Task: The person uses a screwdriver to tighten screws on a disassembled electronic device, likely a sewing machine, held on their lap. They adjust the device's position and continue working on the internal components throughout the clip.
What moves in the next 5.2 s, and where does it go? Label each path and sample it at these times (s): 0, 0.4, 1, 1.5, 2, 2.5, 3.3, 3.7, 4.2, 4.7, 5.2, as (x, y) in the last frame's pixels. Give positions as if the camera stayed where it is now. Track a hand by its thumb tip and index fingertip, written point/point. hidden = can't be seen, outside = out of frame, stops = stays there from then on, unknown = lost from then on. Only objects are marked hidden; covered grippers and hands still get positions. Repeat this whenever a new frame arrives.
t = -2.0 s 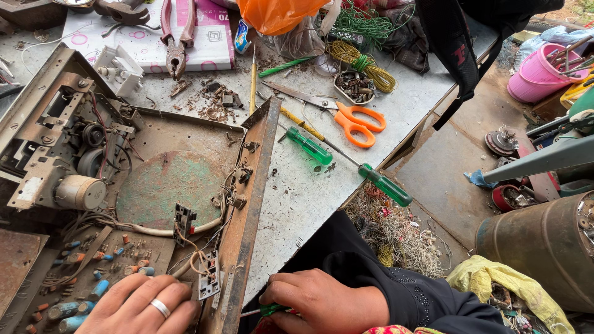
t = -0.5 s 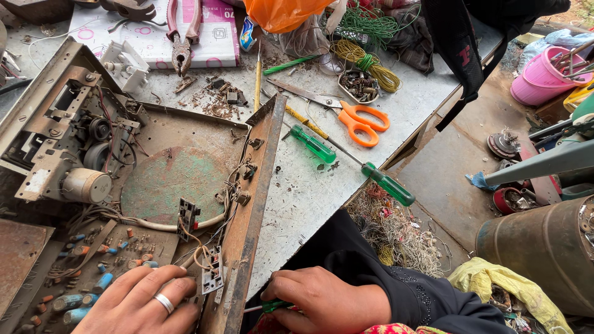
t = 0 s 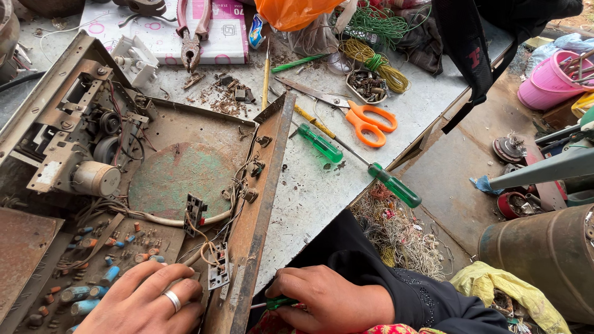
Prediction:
rusty open electronic device chassis: (128, 221) (125, 224) (101, 270) (81, 308) outside (87, 313) (111, 297) outside (130, 314) (126, 310) (138, 299)
small green-handled screwdriver: (276, 302) (277, 301) hidden hidden (320, 211) (294, 171) (294, 171) (294, 171) (294, 171) (294, 171) (294, 182)
left hand: (187, 315)/(190, 306) (187, 317)/(189, 310) (176, 323)/(169, 310) (173, 324)/(165, 320) outside outside outside outside outside outside outside
right hand: (285, 316)/(278, 301) (284, 313)/(277, 299) (299, 297)/(289, 278) (306, 297)/(298, 278) (308, 231)/(306, 219) (257, 290)/(252, 279) (245, 300)/(242, 285) (306, 193)/(310, 176) (303, 242)/(301, 200) (315, 186)/(305, 176) (312, 191)/(304, 183)

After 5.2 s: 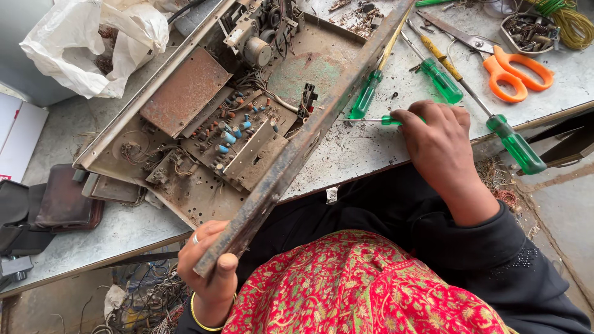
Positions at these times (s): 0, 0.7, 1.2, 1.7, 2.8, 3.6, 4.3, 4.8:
rusty open electronic device chassis: (241, 125) (235, 122) (230, 124) (228, 123) (225, 124) (235, 126) stops
small green-handled screwdriver: (390, 120) (390, 135) (379, 138) (377, 137) (378, 137) (387, 140) (381, 137) (380, 137)
left hand: (233, 262)/(224, 231) (202, 264)/(182, 238) (207, 264)/(203, 231) (209, 260)/(213, 226) (209, 261)/(214, 227) (217, 236)/(219, 221) (228, 241)/(237, 232) (231, 237)/(237, 227)
right hand: (402, 127)/(396, 114) (397, 145)/(395, 131) (382, 148)/(380, 133) (379, 147)/(379, 130) (377, 148)/(378, 132) (387, 149)/(390, 133) (381, 142)/(382, 132) (381, 143)/(380, 130)

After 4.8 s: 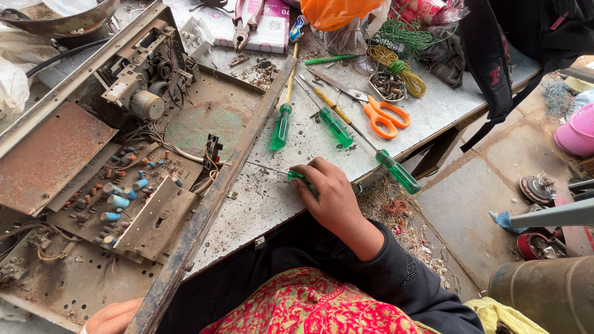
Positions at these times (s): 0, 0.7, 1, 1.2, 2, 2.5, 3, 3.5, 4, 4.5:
rusty open electronic device chassis: (135, 181) (136, 182) (136, 181) (136, 183) (137, 182) (124, 186) (119, 188) stops
left hand: (140, 317)/(147, 303) (138, 324)/(144, 302) (142, 330)/(146, 301) (142, 332)/(145, 303) (145, 331)/(144, 304) outside/(137, 312) outside/(140, 309) outside/(141, 310) outside/(138, 311) outside/(145, 306)
right hand: (296, 183)/(294, 171) (296, 183)/(295, 171) (297, 184)/(296, 171) (297, 184)/(296, 171) (297, 183)/(297, 170) (291, 179)/(292, 169) (289, 176)/(292, 170) (292, 172)/(293, 168) (293, 170)/(293, 168) (287, 181)/(288, 168)

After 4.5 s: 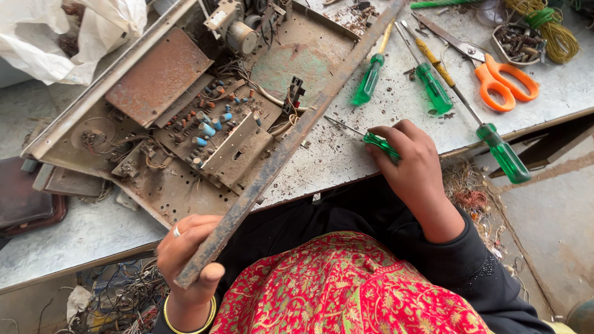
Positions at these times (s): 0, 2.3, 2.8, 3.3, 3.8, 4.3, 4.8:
rusty open electronic device chassis: (221, 116) (241, 143) (237, 129) (239, 130) (234, 131) (238, 128) (223, 125)
small green-handled screwdriver: (371, 139) (438, 112) stops
left hand: (227, 269)/(223, 225) (204, 50)/(178, 57) (197, 37)/(165, 47) (196, 34)/(166, 48) (192, 33)/(158, 39) (199, 32)/(169, 47) (200, 33)/(175, 30)
right hand: (370, 146)/(375, 132) (311, 229)/(310, 180) (273, 298)/(266, 264) (268, 309)/(280, 270) (279, 309)/(282, 271) (271, 299)/(255, 243) (220, 276)/(195, 191)

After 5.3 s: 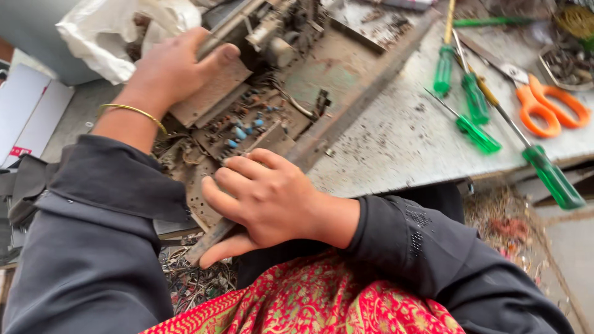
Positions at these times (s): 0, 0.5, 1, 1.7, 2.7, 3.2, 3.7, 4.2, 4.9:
rusty open electronic device chassis: (255, 121) (266, 114) (252, 109) (261, 87) (252, 102) (238, 112) (237, 114) (235, 118) (264, 98)
small green-handled screwdriver: (471, 129) (471, 129) (467, 120) (417, 141) (412, 153) (408, 148) (414, 145) (417, 148) (408, 147)
left hand: (233, 53)/(206, 38) (379, 110)/(355, 46) (358, 125)/(324, 91) (362, 111)/(356, 77) (346, 83)/(354, 79) (346, 100)/(351, 92) (345, 94)/(350, 87) (344, 95)/(348, 90) (346, 105)/(351, 89)
right hand: (207, 265)/(211, 183) (254, 250)/(237, 224) (457, 131)/(468, 116) (429, 144)/(422, 131) (409, 152)/(404, 137) (398, 150)/(399, 128) (402, 145)/(404, 129) (403, 146)/(412, 136) (401, 150)/(412, 137)

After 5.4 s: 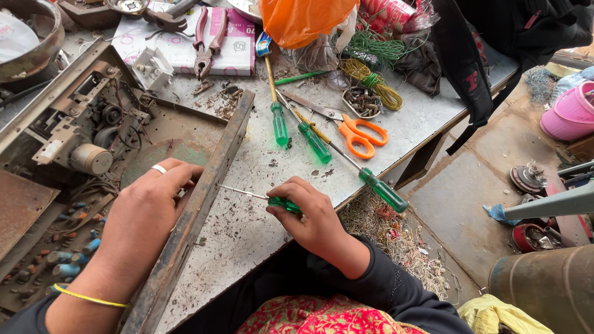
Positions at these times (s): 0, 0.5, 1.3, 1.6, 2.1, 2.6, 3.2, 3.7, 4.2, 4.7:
rusty open electronic device chassis: (97, 221) (94, 226) (87, 229) (88, 229) (85, 231) (87, 231) (89, 228) (74, 245) (77, 243) (78, 249)
small green-handled screwdriver: (277, 201) (278, 198) (276, 199) (277, 200) (276, 201) (276, 200) (272, 198) (278, 183) (296, 176) (296, 176)
left hand: (197, 190)/(200, 175) (199, 187)/(204, 175) (197, 186)/(203, 171) (198, 186)/(203, 171) (197, 187)/(201, 170) (196, 186)/(202, 170) (195, 183)/(202, 167) (206, 183)/(210, 176) (213, 188)/(213, 177) (207, 181)/(205, 175)
right hand: (271, 210)/(272, 196) (271, 206)/(277, 192) (271, 206)/(274, 194) (267, 208)/(274, 194) (267, 208)/(273, 195) (269, 208)/(272, 194) (269, 205)/(270, 193) (264, 190)/(264, 176) (246, 185)/(242, 172) (231, 181)/(234, 176)

